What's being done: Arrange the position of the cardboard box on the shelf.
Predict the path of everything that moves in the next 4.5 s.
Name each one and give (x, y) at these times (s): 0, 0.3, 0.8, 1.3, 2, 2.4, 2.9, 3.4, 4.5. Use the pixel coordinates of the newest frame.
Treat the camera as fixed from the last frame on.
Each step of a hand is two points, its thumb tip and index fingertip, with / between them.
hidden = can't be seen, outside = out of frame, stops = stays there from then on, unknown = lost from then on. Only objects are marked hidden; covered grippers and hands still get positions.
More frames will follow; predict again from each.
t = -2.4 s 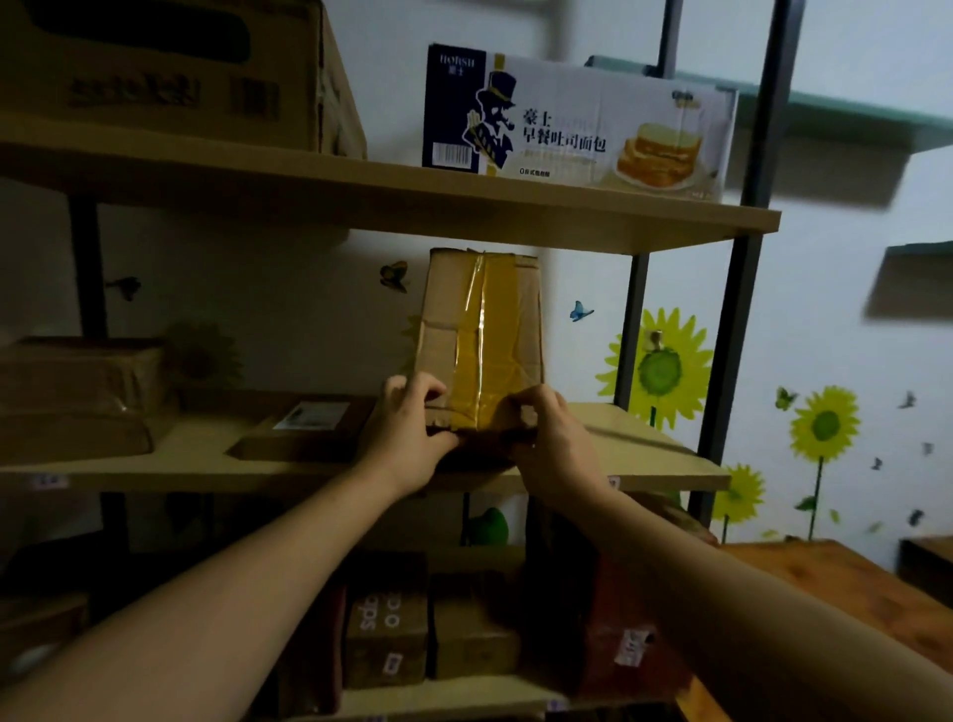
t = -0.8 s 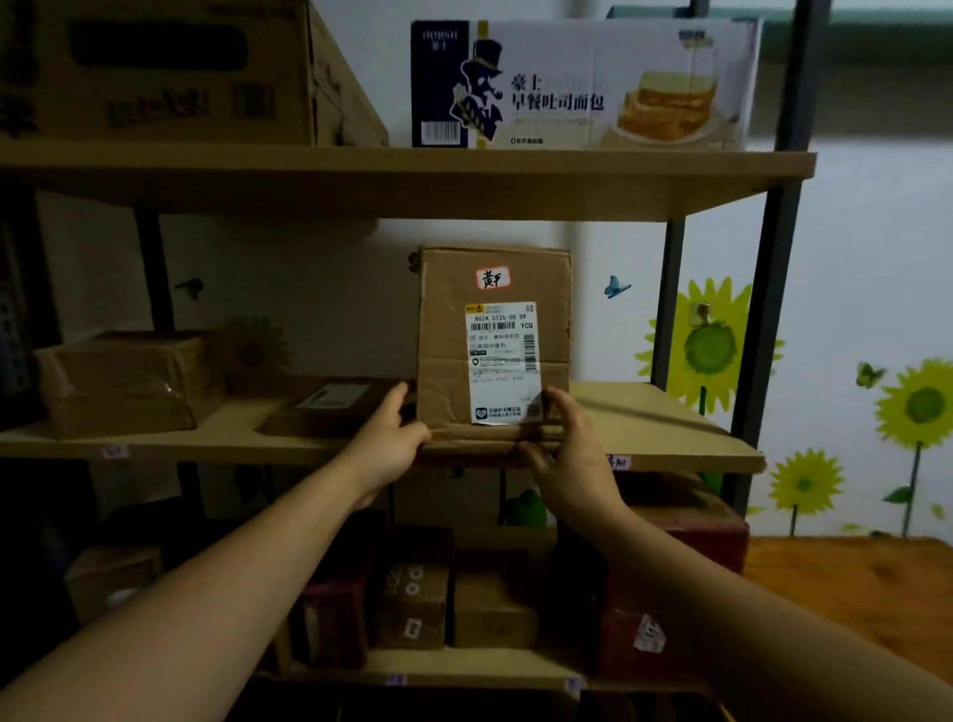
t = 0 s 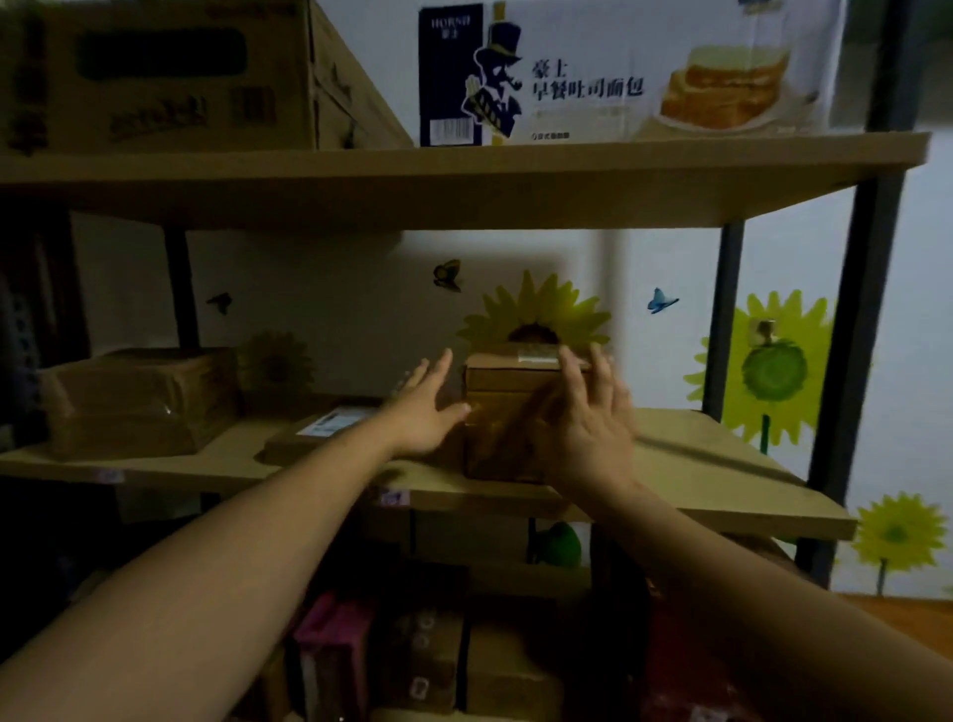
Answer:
large cardboard box with yellow tape: (521, 412) (562, 412) stops
flat cardboard box with white label: (325, 433) (341, 431) (331, 418) (331, 386) (397, 434) (380, 433) (415, 434) stops
square cardboard box with crinkled tape: (138, 400) (138, 400) (138, 400) (138, 400) (138, 400) (138, 400) (132, 400) (142, 385) (118, 407)
left hand: (467, 401)/(448, 347) (329, 419)/(314, 408) (293, 434)/(297, 408) (281, 463)/(254, 410) (349, 430)/(352, 437) (260, 398)/(268, 364) (98, 363)/(114, 355) (87, 420)/(65, 363) (48, 413)/(67, 375)
right hand: (532, 414)/(565, 341) (353, 458)/(369, 415) (334, 438)/(342, 440) (319, 471)/(316, 448) (390, 457)/(404, 425) (319, 445)/(352, 396) (113, 389)/(159, 340) (123, 429)/(153, 377) (125, 426)/(155, 357)

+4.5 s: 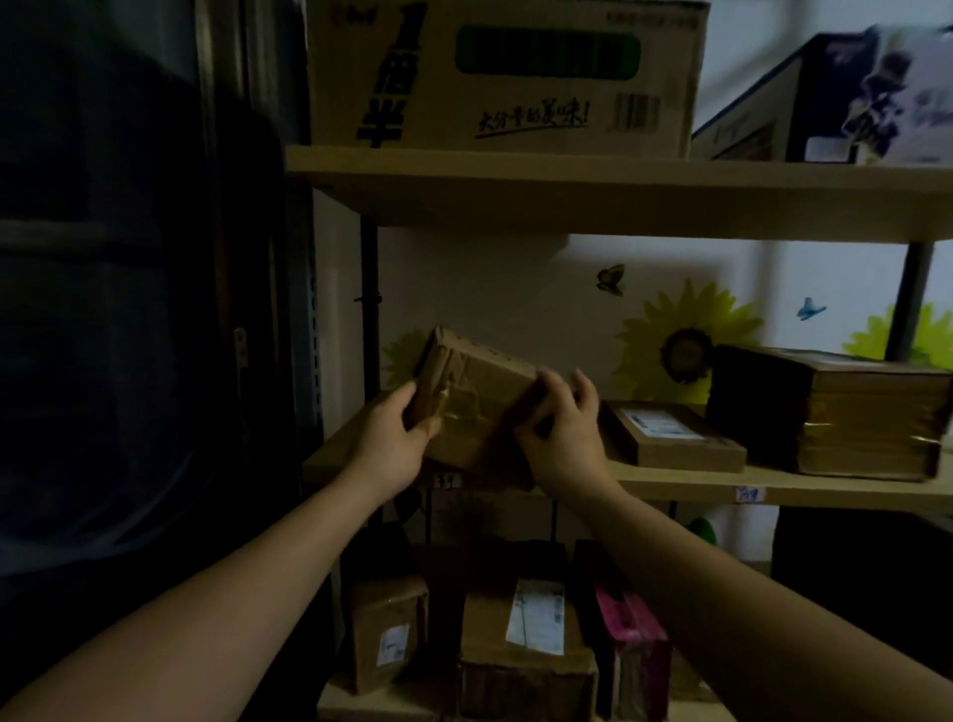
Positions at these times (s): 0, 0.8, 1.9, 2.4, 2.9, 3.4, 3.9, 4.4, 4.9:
square cardboard box with crinkled tape: (476, 409) (493, 389) stops
small cardboard box with two labels and red sticker: (387, 622) (387, 622) (387, 622) (387, 622) (382, 597) (381, 603) (388, 624) (371, 587) (413, 579)
left hand: (441, 416)/(422, 376) (471, 368)/(460, 359) (480, 409)/(466, 328) (405, 504)/(394, 457) (367, 636)/(358, 572) (369, 616)/(369, 603) (365, 679)/(353, 635) (328, 594)/(325, 597) (343, 592)/(360, 587)
right hand: (522, 429)/(540, 359) (537, 374)/(541, 366) (526, 408)/(529, 373) (477, 521)/(471, 491) (390, 634)/(400, 587) (397, 620)/(412, 604) (408, 679)/(420, 635) (394, 611)/(437, 579) (417, 613)/(432, 605)

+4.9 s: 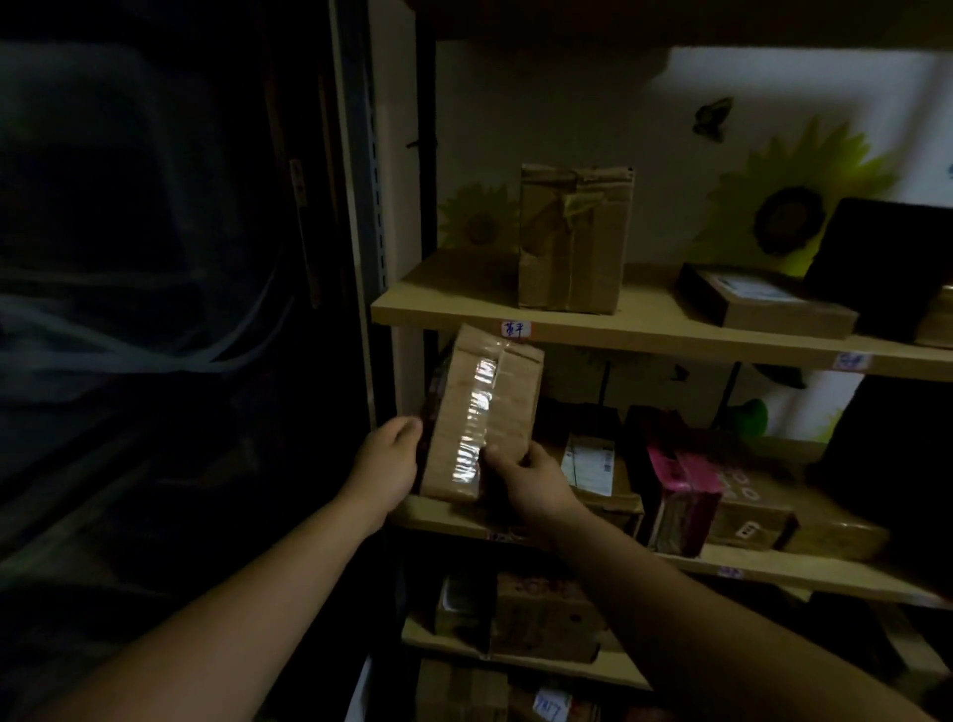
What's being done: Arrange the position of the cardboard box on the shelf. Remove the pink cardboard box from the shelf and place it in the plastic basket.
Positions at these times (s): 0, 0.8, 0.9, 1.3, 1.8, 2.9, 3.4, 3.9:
small cardboard box with two labels and red sticker: (479, 417) (453, 425) (449, 427) (448, 466) (449, 456) stops
wide cardboard box with white label: (591, 473) (591, 473) (591, 473) (591, 473) (591, 473) (572, 498) (564, 472) (536, 460)
left hand: (417, 420)/(431, 418) (399, 465)/(388, 425) (394, 465)/(373, 425) (431, 509)/(425, 471) (421, 498)/(423, 442) (537, 573)/(534, 545) (541, 532)/(536, 476) (525, 496)/(517, 449)
right hand: (486, 443)/(497, 440) (480, 461)/(477, 438) (476, 466)/(471, 441) (455, 505)/(468, 463) (452, 492)/(466, 458) (595, 615)/(589, 564) (600, 552)/(597, 486) (613, 486)/(621, 428)

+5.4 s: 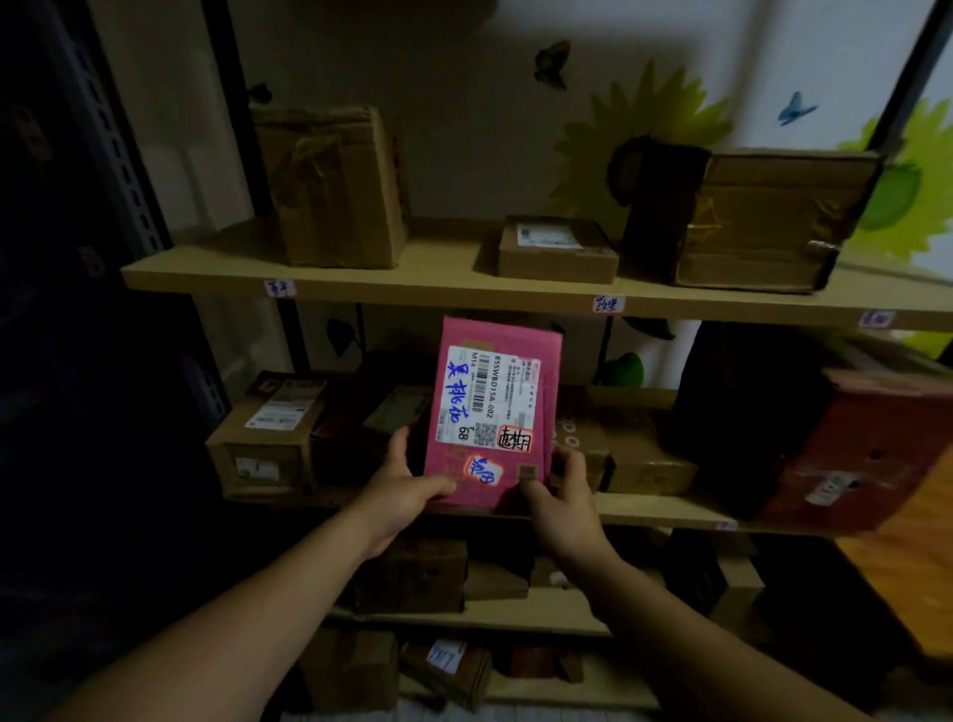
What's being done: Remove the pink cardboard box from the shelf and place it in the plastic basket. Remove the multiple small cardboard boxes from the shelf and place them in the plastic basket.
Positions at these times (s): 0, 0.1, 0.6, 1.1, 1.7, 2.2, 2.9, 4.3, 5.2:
pink cardboard box: (493, 415) (502, 419) (716, 533) hidden outside outside outside outside hidden
left hand: (465, 487)/(407, 424) (473, 495)/(412, 430) (676, 717)/(606, 577) unknown
right hand: (518, 469)/(541, 442) (526, 477)/(547, 448) outside/(899, 683) unknown

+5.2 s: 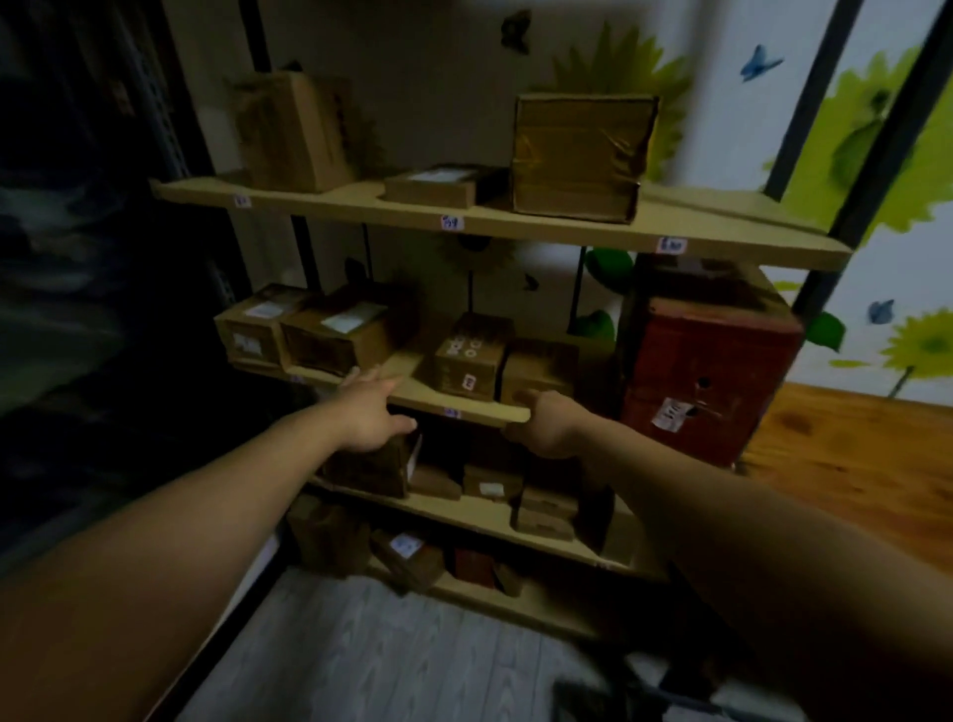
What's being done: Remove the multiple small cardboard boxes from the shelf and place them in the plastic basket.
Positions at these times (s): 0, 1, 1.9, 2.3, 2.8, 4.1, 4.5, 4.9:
small cardboard box with white lettering: (474, 354) (465, 343) (414, 347) (409, 333) (424, 319) (420, 296) (479, 319) (709, 530)
left hand: (418, 417)/(403, 369) (440, 359)/(448, 349) (382, 297)/(395, 323) (384, 282)/(390, 314) (381, 305)/(389, 297) (380, 330)/(382, 291) (428, 356)/(433, 319) (619, 569)/(633, 493)
right hand: (503, 426)/(512, 398) (460, 375)/(473, 363) (439, 298)/(452, 331) (422, 315)/(445, 323) (414, 335)/(457, 308) (416, 333)/(444, 291) (483, 372)/(504, 333) (714, 640)/(712, 564)

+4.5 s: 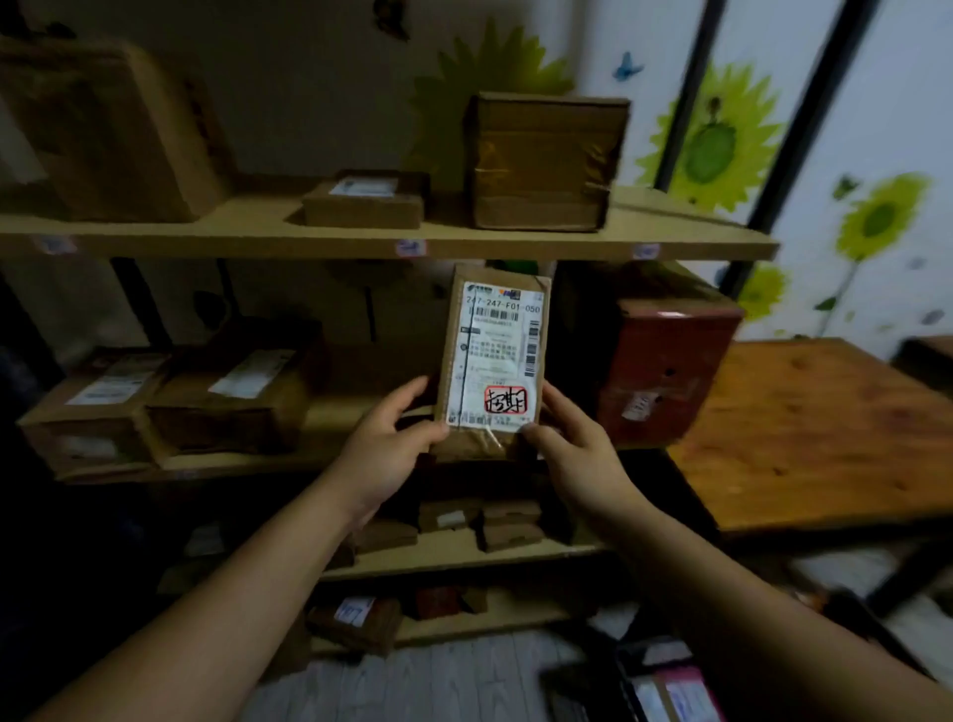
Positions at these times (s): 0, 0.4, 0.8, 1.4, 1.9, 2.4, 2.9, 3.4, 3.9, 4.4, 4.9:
small cardboard box with white lettering: (494, 362) (845, 542) outside outside outside outside outside outside outside outside hidden
left hand: (446, 420)/(426, 370) (772, 607)/(727, 516) outside outside/(906, 650) outside outside outside outside outside outside (603, 602)/(541, 526)
right hand: (521, 424)/(523, 371) (878, 643)/(859, 572) outside outside outside outside outside outside outside outside (707, 583)/(679, 549)

